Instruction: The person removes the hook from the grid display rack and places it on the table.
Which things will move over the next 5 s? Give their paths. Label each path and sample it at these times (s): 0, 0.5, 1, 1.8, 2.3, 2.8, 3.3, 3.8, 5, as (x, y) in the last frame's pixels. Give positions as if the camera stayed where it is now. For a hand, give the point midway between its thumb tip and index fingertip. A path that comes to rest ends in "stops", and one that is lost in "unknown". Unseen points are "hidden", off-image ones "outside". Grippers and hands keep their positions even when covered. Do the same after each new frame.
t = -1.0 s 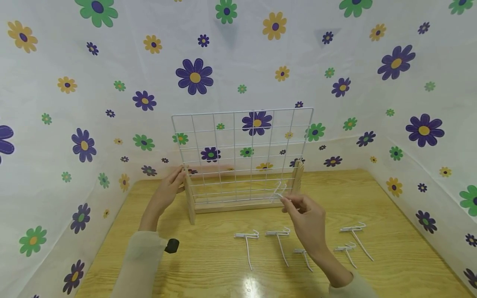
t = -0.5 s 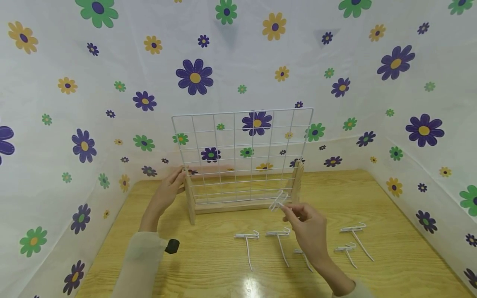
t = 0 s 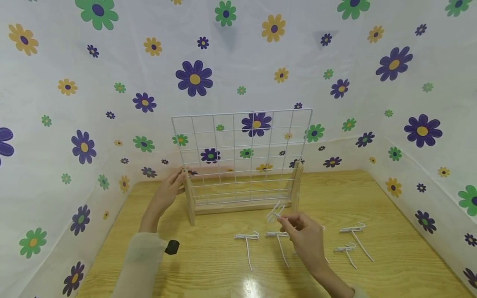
short white metal hook: (277, 213) (272, 223) (267, 236) (266, 248) (266, 251) (267, 253) stops
right hand: (279, 218) (275, 227) (272, 238) (269, 248) (268, 252) (270, 259) (271, 267) (271, 272) (271, 272)

